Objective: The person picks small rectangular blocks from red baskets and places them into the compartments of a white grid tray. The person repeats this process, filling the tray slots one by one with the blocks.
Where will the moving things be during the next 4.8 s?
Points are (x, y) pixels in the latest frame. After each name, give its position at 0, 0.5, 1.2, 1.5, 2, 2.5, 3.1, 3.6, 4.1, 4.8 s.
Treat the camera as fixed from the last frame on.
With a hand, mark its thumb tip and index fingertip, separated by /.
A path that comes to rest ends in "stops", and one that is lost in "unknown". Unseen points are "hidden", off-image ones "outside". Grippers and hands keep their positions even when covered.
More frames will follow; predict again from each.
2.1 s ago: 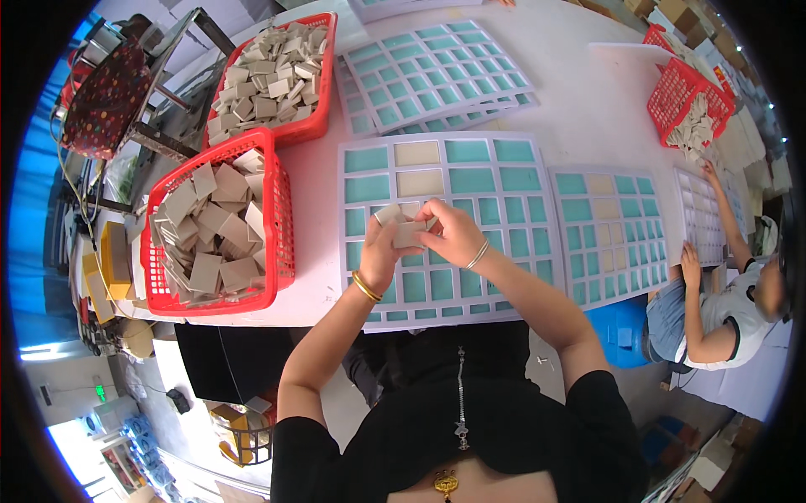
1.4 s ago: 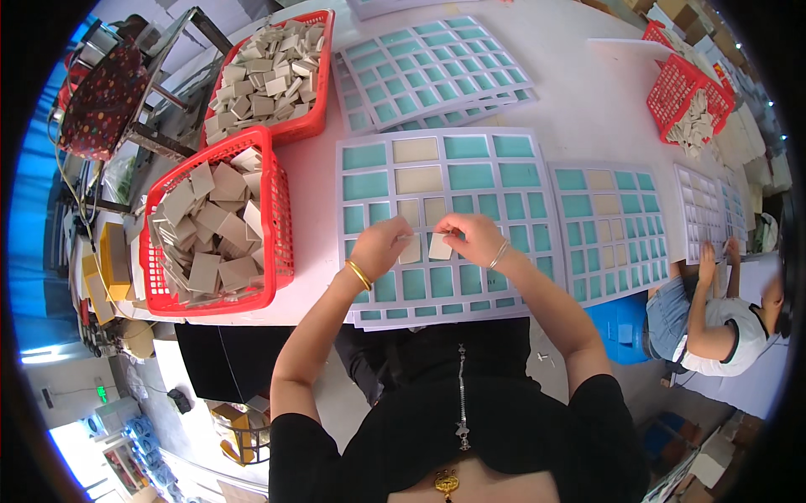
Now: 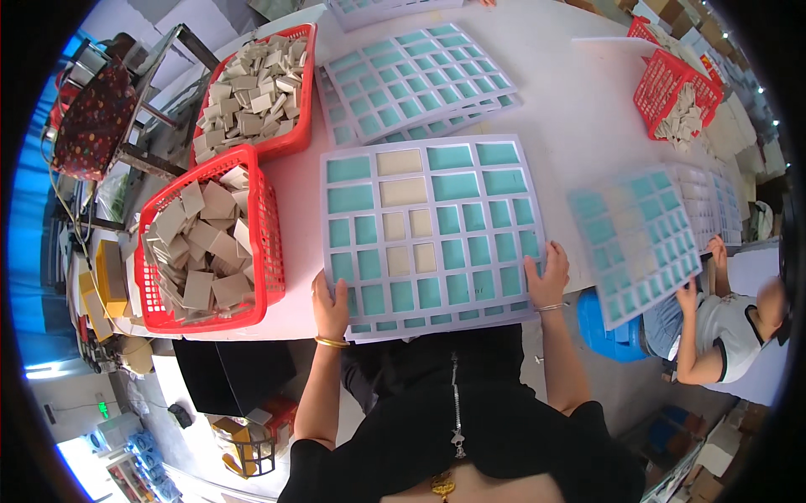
white grid tray with teal slots: (433, 234) (526, 196) (614, 215) stops
large beige rectangular block: hidden hidden hidden hidden hidden (336, 235) (416, 209) (414, 207) (418, 207) (404, 209)
large beige rectangular block: hidden hidden hidden hidden hidden (363, 202) (482, 182) (449, 172) (409, 178) (405, 182)
left hand: (341, 282)/(329, 269) (444, 270)/(415, 236) (415, 259)/(410, 228) (226, 234)/(214, 223) (244, 244)/(233, 237) (336, 223)/(321, 214) (407, 203)/(402, 195) (393, 234)/(403, 226) (395, 238)/(409, 225) (289, 121)/(286, 105)
right hand: (528, 259)/(549, 242) (635, 237)/(634, 233) (633, 205)/(648, 195) (605, 186)/(616, 170) (579, 189)/(587, 168) (413, 211)/(408, 172) (495, 181)/(495, 166) (465, 176)/(470, 159) (427, 171)/(426, 162) (410, 198)/(406, 188)

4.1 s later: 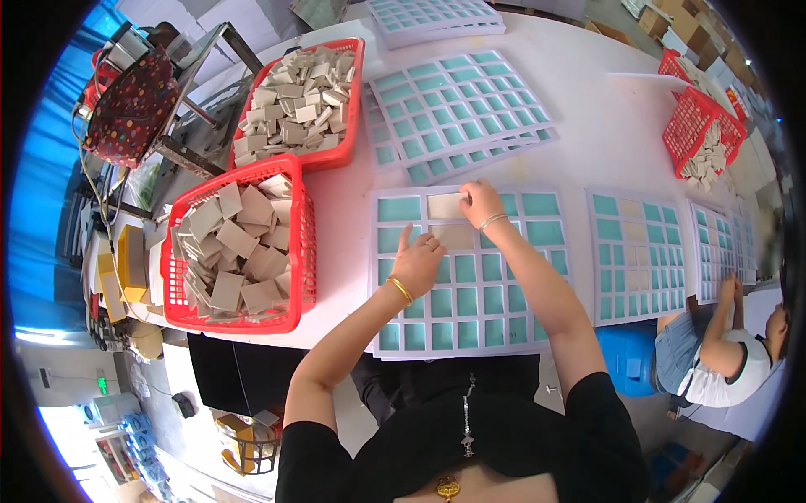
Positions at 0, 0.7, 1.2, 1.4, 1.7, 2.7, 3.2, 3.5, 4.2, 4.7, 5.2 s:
small beige block: hidden hidden hidden hidden hidden (416, 243) (423, 267) (436, 267) stops
small beige block: hidden hidden hidden hidden hidden (436, 255) (463, 269) stops
small beige block: hidden hidden hidden hidden hidden (404, 242) (397, 262) (414, 255) (416, 258) (417, 260) (428, 281)
small beige block: hidden hidden hidden hidden hidden (412, 243) (404, 264) (419, 258) (425, 268) (431, 276) (464, 284)
left hand: (427, 262)/(441, 251) (332, 137)/(331, 121) (334, 106)/(338, 92) (329, 111)/(328, 96) (304, 96)/(297, 92) (425, 239)/(422, 229) (417, 257)/(417, 251) (430, 259)/(426, 255) (426, 268)/(430, 264) (422, 255)/(439, 257) (426, 277)/(422, 267)
right hand: (462, 199)/(462, 191) (444, 224)/(441, 214) (449, 233)/(441, 218) (447, 233)/(442, 219) (439, 227)/(434, 217) (436, 258)/(440, 235) (466, 262)/(463, 254) (466, 261)/(462, 252) (465, 266)/(467, 269) (455, 273)/(450, 259) (468, 281)/(470, 265)

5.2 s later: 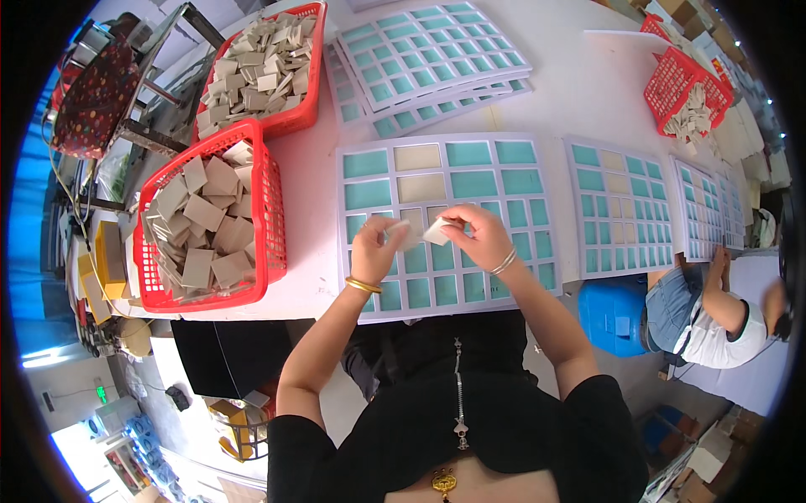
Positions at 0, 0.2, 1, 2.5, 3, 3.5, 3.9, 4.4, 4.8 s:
white grid tray with teal slots: (445, 223) (445, 223) (445, 223) (574, 187) (623, 201) stops
small beige block: (402, 235) (411, 259) (414, 257) (622, 225) stops
small beige block: (438, 231) (450, 248) (439, 255) (634, 223) stops
large beige rectangular block: hidden hidden hidden hidden hidden hidden hidden (231, 219) (368, 216)
left hand: (401, 231)/(395, 222) (411, 253)/(408, 243) (401, 273)/(416, 262) (486, 238)/(479, 204) (439, 247)/(441, 221) (229, 239)/(230, 231) (246, 232)/(244, 216) (236, 221)/(224, 217) (361, 250)/(369, 252)
right hand: (444, 232)/(445, 215) (455, 244)/(454, 232) (448, 257)/(450, 258) (676, 221)/(671, 214) (639, 206)/(654, 197) (560, 192)/(559, 180) (529, 205)/(527, 194) (526, 209)/(524, 198) (428, 218)/(418, 201)

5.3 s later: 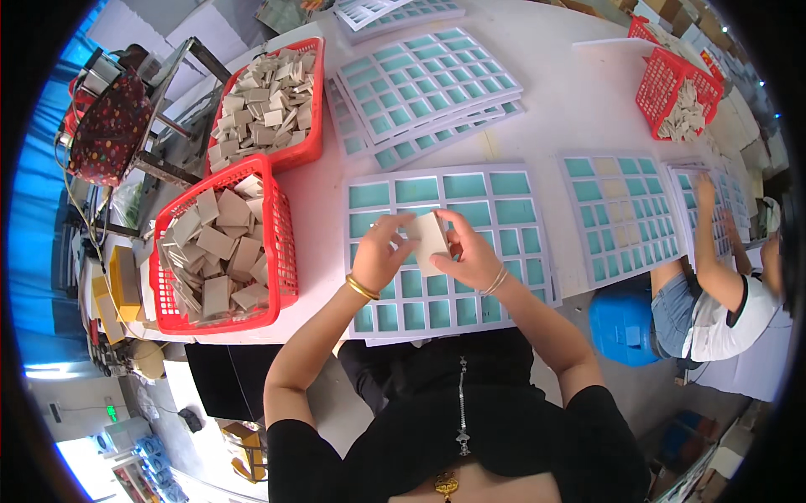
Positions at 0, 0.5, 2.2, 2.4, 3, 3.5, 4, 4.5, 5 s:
large beige rectangular block: (419, 239) (400, 209) (419, 192) (419, 190) (423, 192) (414, 190) stops
large beige rectangular block: (432, 244) (449, 219) (419, 217) stops
small beige block: hidden hidden hidden hidden hidden hidden hidden (232, 109) (278, 149)
left hand: (411, 247)/(411, 221) (380, 213)/(375, 202) (382, 209)/(401, 203) (383, 206)/(400, 204) (404, 225)/(407, 199) (287, 110)/(262, 97) (279, 127)/(270, 115) (241, 112)/(232, 117) (269, 155)/(275, 158)
right hand: (435, 257)/(439, 217) (466, 213)/(475, 197) (434, 218)/(436, 205) (430, 217)/(433, 206) (428, 232)/(428, 229) (428, 241)/(425, 230) (428, 239)/(425, 231) (428, 236)/(425, 228) (378, 157)/(374, 146)

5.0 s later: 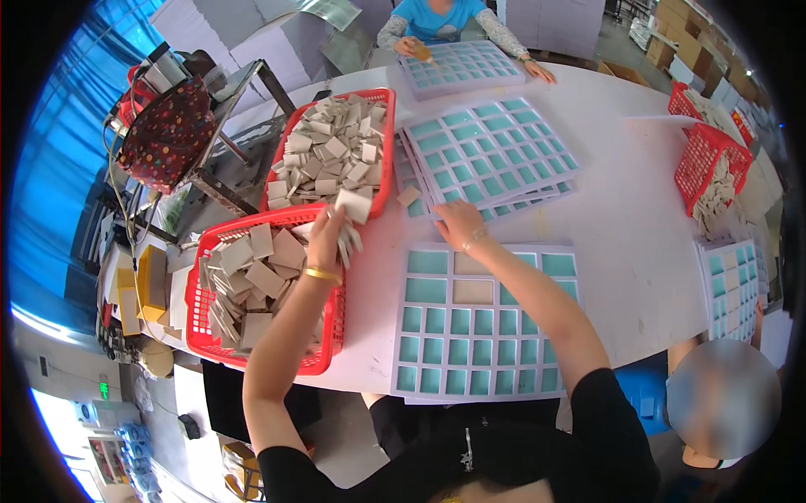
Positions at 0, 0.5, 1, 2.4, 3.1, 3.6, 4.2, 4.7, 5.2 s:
small beige block: (353, 206) (396, 322) (460, 323) stops
small beige block: (408, 196) (407, 198) (515, 302) hidden (482, 319) stops
small beige block: (345, 245) (374, 341) (444, 314) (446, 350) (459, 331) (456, 351) (459, 351) (628, 333) (628, 333)
small beige block: (353, 236) (372, 318) hidden (471, 326) (489, 336) (499, 349) (484, 354) (485, 354) (640, 331)
left hand: (340, 209)/(345, 212) (382, 331)/(381, 325) (451, 317)/(447, 313) (445, 316)/(450, 322) (460, 332)/(460, 325) (451, 343)/(447, 337) (449, 350)/(451, 344) (442, 340)/(444, 337) (390, 349)/(384, 344)
right hand: (439, 224)/(436, 213) (410, 199)/(411, 198) (524, 304)/(523, 292) (467, 333)/(470, 318) (472, 338)/(482, 328) (497, 346)/(499, 334) (483, 347)/(482, 342) (489, 358)/(481, 350) (571, 350)/(585, 336)

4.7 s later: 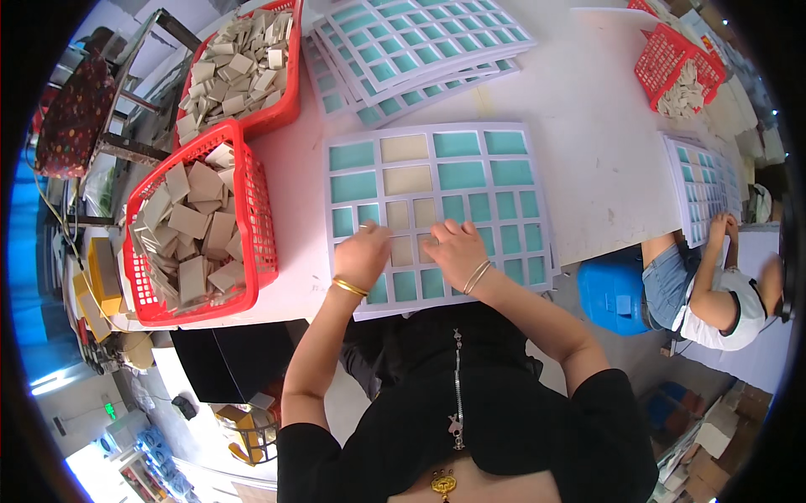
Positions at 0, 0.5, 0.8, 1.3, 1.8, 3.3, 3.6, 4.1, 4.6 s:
white grid tray with teal slots: (435, 214) (437, 215) (434, 212) (595, 183) (602, 190) stops
small beige block: (427, 248) (613, 215) stops
large beige rectangular block: hidden hidden hidden hidden hidden (183, 209) (333, 203) (377, 172) (405, 154)
large beige rectangular block: hidden hidden hidden hidden hidden (185, 201) (304, 198) (469, 144) (478, 161)
left hand: (383, 241)/(385, 238) (331, 263)/(324, 258) (322, 266)/(317, 262) (516, 234)/(520, 219) (210, 207)/(211, 201) (174, 219)/(171, 218) (282, 208)/(292, 206) (360, 176)/(354, 166) (390, 155)/(382, 141)
right hand: (441, 254)/(430, 247) (535, 240)/(548, 224) (546, 230)/(546, 223) (678, 188)/(696, 188) (598, 179)/(605, 162) (455, 195)/(448, 179) (366, 217)/(360, 187) (488, 151)/(489, 150) (498, 168)/(498, 161)

